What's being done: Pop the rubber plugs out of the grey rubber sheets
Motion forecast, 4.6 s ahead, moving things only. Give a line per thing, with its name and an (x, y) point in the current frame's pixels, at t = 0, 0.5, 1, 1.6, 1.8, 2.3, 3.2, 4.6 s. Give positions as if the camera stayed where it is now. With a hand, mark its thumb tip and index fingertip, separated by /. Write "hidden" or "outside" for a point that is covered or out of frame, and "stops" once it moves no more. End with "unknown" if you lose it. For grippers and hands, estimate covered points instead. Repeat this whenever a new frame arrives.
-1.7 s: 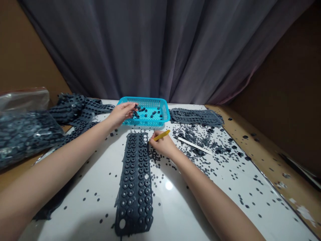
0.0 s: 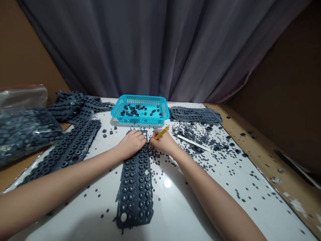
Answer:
left hand: (144, 141)/(142, 144) (144, 142)/(144, 143) (142, 141)/(143, 142) (137, 134)/(138, 132) (140, 134)/(142, 133) (133, 110)/(132, 118) (137, 110)/(137, 112) (143, 145)/(145, 144)

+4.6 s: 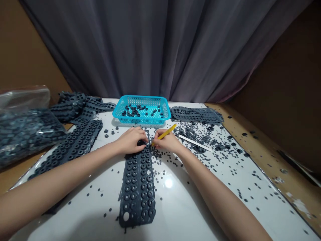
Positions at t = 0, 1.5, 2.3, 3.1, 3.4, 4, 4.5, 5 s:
left hand: (145, 145)/(147, 144) (148, 141)/(147, 143) (130, 140)/(130, 142) (146, 145)/(144, 148) (147, 146)/(145, 147) (144, 141)/(144, 142) (140, 131)/(142, 133) (135, 116)/(139, 125)

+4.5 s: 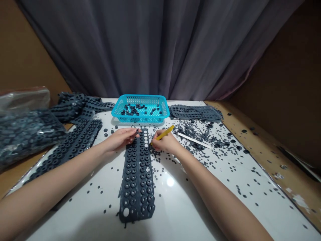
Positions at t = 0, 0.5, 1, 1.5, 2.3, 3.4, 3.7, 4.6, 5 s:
yellow pen-shaped tool: (164, 135) (163, 135) (173, 144) (171, 144) stops
left hand: (138, 129)/(141, 131) (133, 114)/(137, 124) (144, 141)/(145, 139) (147, 147)/(147, 145) (146, 148)/(145, 151) (145, 144)/(146, 146) (144, 142)/(145, 142) (147, 151)/(151, 151) (147, 152)/(145, 158)
right hand: (154, 143)/(155, 141) (154, 143)/(155, 141) (156, 144)/(160, 145) (155, 146)/(160, 146) (155, 147)/(158, 148) (156, 147)/(158, 148) (156, 147)/(158, 148) (156, 150)/(157, 151) (156, 150)/(157, 151)

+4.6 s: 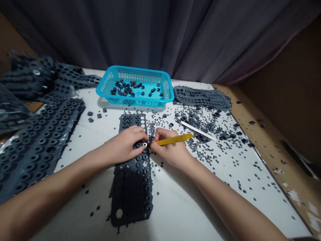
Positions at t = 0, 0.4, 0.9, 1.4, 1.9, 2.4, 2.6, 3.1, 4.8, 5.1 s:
left hand: (144, 144)/(148, 143) (144, 144)/(142, 150) (143, 142)/(144, 144) (141, 135)/(145, 134) (144, 152)/(147, 148) (145, 151)/(144, 155) (142, 144)/(142, 146) (142, 138)/(145, 141) (114, 74)/(111, 60) (130, 182)/(134, 175)
right hand: (155, 143)/(157, 146) (155, 143)/(157, 145) (155, 144)/(158, 145) (155, 144)/(157, 144) (155, 149)/(158, 149) (156, 149)/(158, 150) (156, 150)/(159, 150) (156, 151)/(160, 150) stops

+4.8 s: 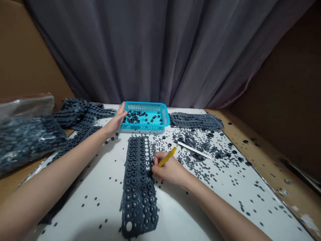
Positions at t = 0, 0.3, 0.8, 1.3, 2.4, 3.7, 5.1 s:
yellow pen-shaped tool: (166, 159) (166, 159) (184, 173) (176, 176) (176, 176) (178, 184) (178, 185)
left hand: (127, 111)/(125, 101) (134, 193)/(138, 186) (127, 229)/(132, 228) (148, 178)/(149, 171) (142, 166)/(143, 166) (146, 189)/(145, 192) (146, 180)/(145, 184)
right hand: (156, 170)/(158, 168) (157, 169)/(158, 166) (161, 174)/(166, 175) (158, 177)/(162, 178) (158, 177)/(162, 178) (161, 188)/(164, 190) (160, 190)/(164, 190)

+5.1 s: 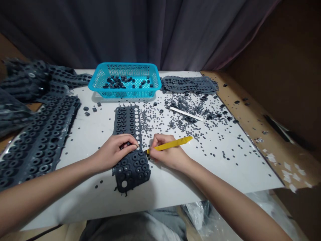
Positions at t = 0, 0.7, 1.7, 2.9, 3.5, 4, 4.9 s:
yellow pen-shaped tool: (170, 145) (170, 145) (171, 142) (168, 144) (170, 142) (170, 147) (172, 152)
left hand: (137, 145)/(136, 148) (134, 141)/(134, 143) (132, 127)/(138, 141) (110, 51)/(113, 56) (115, 124)/(117, 118) (106, 139)/(107, 126) (140, 157)/(139, 162)
right hand: (152, 151)/(155, 151) (152, 152)/(155, 151) (151, 149)/(156, 147) (151, 150)/(153, 148) (151, 148)/(155, 146) (152, 155)/(157, 154) (155, 157)/(159, 159)

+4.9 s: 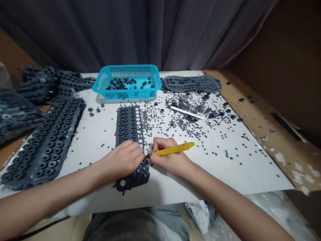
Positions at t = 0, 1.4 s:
left hand: (140, 155)/(140, 160) (140, 156)/(145, 155)

